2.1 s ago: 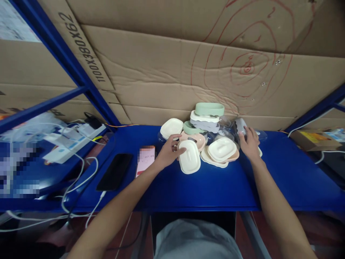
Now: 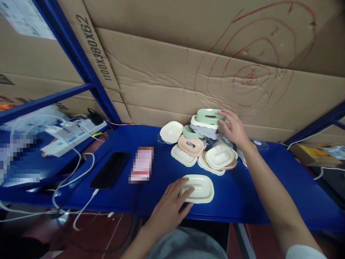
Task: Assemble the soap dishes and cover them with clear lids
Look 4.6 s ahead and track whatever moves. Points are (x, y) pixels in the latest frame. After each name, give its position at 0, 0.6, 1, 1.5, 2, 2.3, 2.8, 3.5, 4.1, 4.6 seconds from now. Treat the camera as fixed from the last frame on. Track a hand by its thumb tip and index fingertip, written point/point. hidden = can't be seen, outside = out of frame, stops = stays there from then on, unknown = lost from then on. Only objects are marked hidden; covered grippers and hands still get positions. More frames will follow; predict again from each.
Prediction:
cream soap dish base: (197, 189) (195, 185) (194, 196) (197, 196) hidden hidden hidden hidden hidden hidden
green slotted soap tray: (210, 117) (210, 116) (198, 181) (195, 182) (195, 184) (195, 184) (195, 186) (195, 186) (194, 188) (229, 191)
clear plastic lid: hidden hidden hidden hidden (227, 130) (228, 129) (212, 174) (196, 183) (195, 185) (231, 188)
left hand: (189, 202)/(195, 191) (188, 200)/(193, 197) (187, 201)/(189, 184) (188, 199)/(193, 188) (188, 199)/(194, 191) (188, 199)/(194, 191) (187, 200)/(190, 184) (187, 200)/(189, 180) (187, 201)/(188, 181) (188, 199)/(191, 181)
right hand: (221, 121)/(218, 114) (220, 120)/(218, 117) (214, 197)/(208, 191) (209, 196)/(200, 189) (221, 175)/(217, 165) (229, 131)/(232, 126) (226, 176)/(224, 173) (206, 200)/(199, 190) (206, 202)/(197, 193) (239, 208)/(236, 193)

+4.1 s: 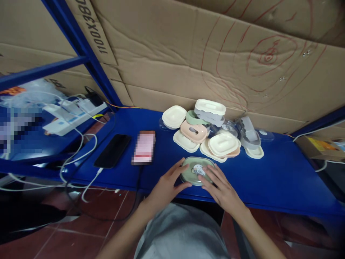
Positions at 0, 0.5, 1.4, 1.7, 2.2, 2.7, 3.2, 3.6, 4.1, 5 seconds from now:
green slotted soap tray: (196, 171) (231, 176) (276, 173) stops
clear plastic lid: (197, 169) (232, 174) (277, 170) stops
cream soap dish base: (210, 108) (210, 108) (211, 108) (214, 108) (196, 173) (197, 176) (195, 180) (197, 185) hidden hidden
pink slotted soap tray: (194, 131) (194, 131) (194, 131) (194, 131) (194, 131) (192, 130) (197, 162) (196, 171) stops
left hand: (188, 183)/(190, 165) (188, 182)/(192, 166) (188, 181)/(193, 173) (189, 181)/(194, 174) (189, 182)/(192, 169) (191, 187)/(194, 176) (189, 182)/(189, 163) (190, 183)/(193, 171) (188, 183)/(193, 176) (188, 182)/(191, 165)
right hand: (206, 185)/(199, 176) (238, 193)/(237, 179) (222, 113)/(219, 111) (222, 117)/(220, 112) (205, 190)/(201, 183) (195, 141)/(192, 135) (208, 177)/(202, 168) (203, 190)/(198, 178) (218, 166)/(215, 155) (222, 180)/(227, 164)

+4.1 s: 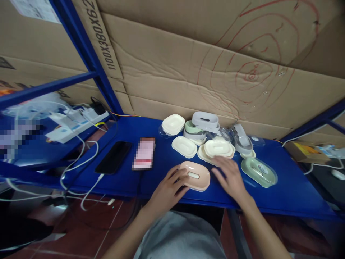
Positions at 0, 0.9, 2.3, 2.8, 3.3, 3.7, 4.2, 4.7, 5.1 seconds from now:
pink slotted soap tray: (194, 176) (193, 176) (245, 179) (263, 173) stops
clear plastic lid: hidden (214, 170) (247, 177) (264, 171) stops
cream soap dish base: (219, 148) (219, 148) (219, 148) (219, 148) (216, 148) (193, 175) (190, 184) hidden hidden
pink slotted soap tray: (229, 156) (229, 156) (229, 156) (229, 156) (229, 156) (229, 156) (194, 171) stops
left hand: (186, 187)/(191, 180) (186, 187)/(189, 169) (185, 185)/(189, 173) (185, 185)/(189, 177) (185, 185)/(189, 172) (187, 188)/(190, 182) (185, 187)/(189, 170) (186, 186)/(192, 177) (185, 185)/(192, 178)
right hand: (214, 170)/(211, 159) (218, 183)/(221, 167) (247, 192)/(253, 179) (262, 183)/(272, 170) (219, 163)/(216, 158) (212, 174)/(209, 164) (205, 185)/(197, 175) (208, 179)/(202, 170) (235, 142)/(238, 135)

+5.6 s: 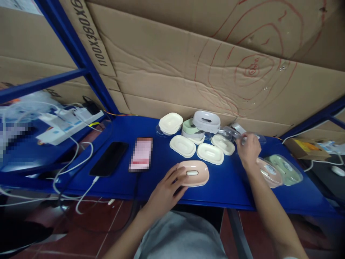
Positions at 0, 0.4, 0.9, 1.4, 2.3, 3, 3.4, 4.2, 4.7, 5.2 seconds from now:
pink slotted soap tray: (192, 173) (194, 179) (193, 178) (193, 179) (287, 167) (291, 170) stops
clear plastic lid: (233, 135) (201, 172) (194, 176) (194, 177) (289, 165) (294, 168) stops
cream soap dish base: (210, 154) (210, 154) (210, 154) (210, 154) (210, 154) (203, 157) (198, 171) (194, 192) (194, 193) hidden
gray slotted soap tray: (207, 120) (207, 120) (207, 120) (207, 120) (207, 120) (207, 120) (206, 120) (194, 172) (196, 174) (196, 177)
gray slotted soap tray: hidden hidden hidden hidden hidden (207, 129) (205, 128) (208, 155) stops
left hand: (184, 186)/(191, 178) (186, 191)/(190, 174) (186, 192)/(188, 171) (186, 192)/(187, 172) (184, 186)/(188, 175) (184, 186)/(188, 176) (185, 188)/(191, 174) (185, 187)/(191, 177) stops
right hand: (242, 139)/(243, 136) (213, 177)/(208, 166) (196, 192)/(189, 177) (195, 194)/(189, 179) (281, 173)/(291, 160) (206, 167)/(201, 162) (212, 134)/(212, 124) (203, 186)/(199, 180) (205, 191)/(200, 182) (219, 133)/(221, 126)

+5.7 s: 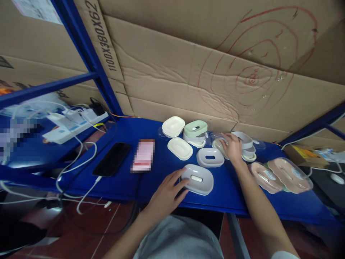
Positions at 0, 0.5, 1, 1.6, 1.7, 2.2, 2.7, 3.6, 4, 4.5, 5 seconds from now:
gray slotted soap tray: (197, 179) (195, 179) (196, 179) (196, 179) (196, 178) (176, 156) (143, 129) (144, 132) stops
clear plastic lid: (220, 140) (199, 175) (197, 176) (197, 176) (197, 175) (175, 152) (142, 126) stops
gray slotted soap tray: (210, 157) (210, 157) (210, 157) (210, 157) (210, 157) (210, 157) (210, 157) (206, 169) (192, 175) stops
cream soap dish base: (180, 148) (180, 148) (180, 148) (180, 148) (180, 148) (180, 148) (180, 148) (184, 175) hidden hidden hidden
left hand: (185, 189)/(191, 181) (185, 190)/(185, 170) (185, 190)/(190, 172) (186, 190)/(191, 173) (186, 191)/(191, 173) (170, 167)/(165, 151) (142, 137)/(133, 125) (184, 183)/(183, 162) (186, 187)/(188, 168) (185, 188)/(191, 170) (184, 185)/(185, 168)
right hand: (221, 139)/(221, 134) (205, 191)/(201, 181) (203, 192)/(201, 179) (204, 192)/(204, 177) (203, 192)/(203, 177) (203, 195)/(208, 174) (202, 194)/(198, 180) (206, 182)/(203, 172) (196, 189)/(187, 181) (197, 187)/(190, 178) (223, 154)/(226, 146)

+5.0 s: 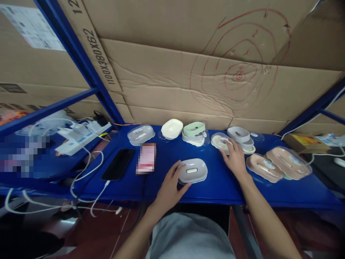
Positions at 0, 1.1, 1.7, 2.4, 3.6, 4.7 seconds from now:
gray slotted soap tray: (192, 170) (195, 177) (197, 178) (198, 181) (140, 129) (140, 131)
clear plastic lid: (221, 141) (196, 174) (198, 175) (198, 178) (140, 126) (140, 128)
left hand: (186, 183)/(186, 166) (190, 189)/(190, 167) (193, 191)/(191, 168) (195, 195)/(192, 173) (141, 135)/(128, 123) (175, 135)/(174, 131)
right hand: (222, 149)/(224, 142) (203, 189)/(199, 171) (202, 190)/(200, 171) (203, 193)/(201, 173) (205, 188)/(204, 169) (205, 188)/(201, 177)

